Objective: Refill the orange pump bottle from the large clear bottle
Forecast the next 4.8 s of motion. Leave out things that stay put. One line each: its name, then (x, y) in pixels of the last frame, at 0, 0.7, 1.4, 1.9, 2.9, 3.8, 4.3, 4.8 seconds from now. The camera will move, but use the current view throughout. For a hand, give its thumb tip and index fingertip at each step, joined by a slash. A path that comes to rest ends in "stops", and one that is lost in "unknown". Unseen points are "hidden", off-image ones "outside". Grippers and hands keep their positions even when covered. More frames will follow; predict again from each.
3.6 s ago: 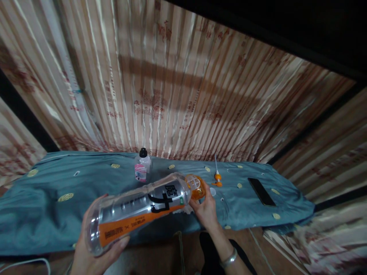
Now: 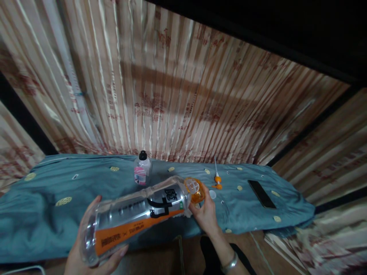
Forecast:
left hand: (119, 236)/(96, 200) (124, 235)/(98, 199) (124, 235)/(101, 201) (124, 234)/(102, 200) (125, 237)/(102, 201) (122, 236)/(101, 201) (125, 235)/(102, 200) (127, 234)/(103, 198)

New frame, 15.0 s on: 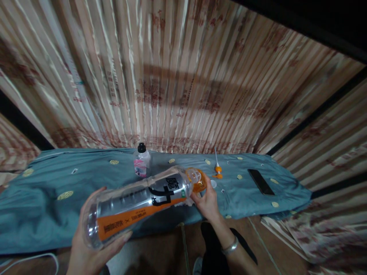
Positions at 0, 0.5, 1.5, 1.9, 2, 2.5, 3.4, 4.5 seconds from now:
left hand: (121, 226)/(101, 193) (121, 226)/(102, 193) (122, 222)/(101, 191) (121, 222)/(101, 192) (121, 223)/(101, 192) (123, 223)/(102, 191) (121, 220)/(100, 191) (126, 217)/(103, 189)
right hand: (187, 188)/(198, 172) (194, 187)/(197, 172) (205, 178)/(195, 171) (203, 180)/(196, 171) stops

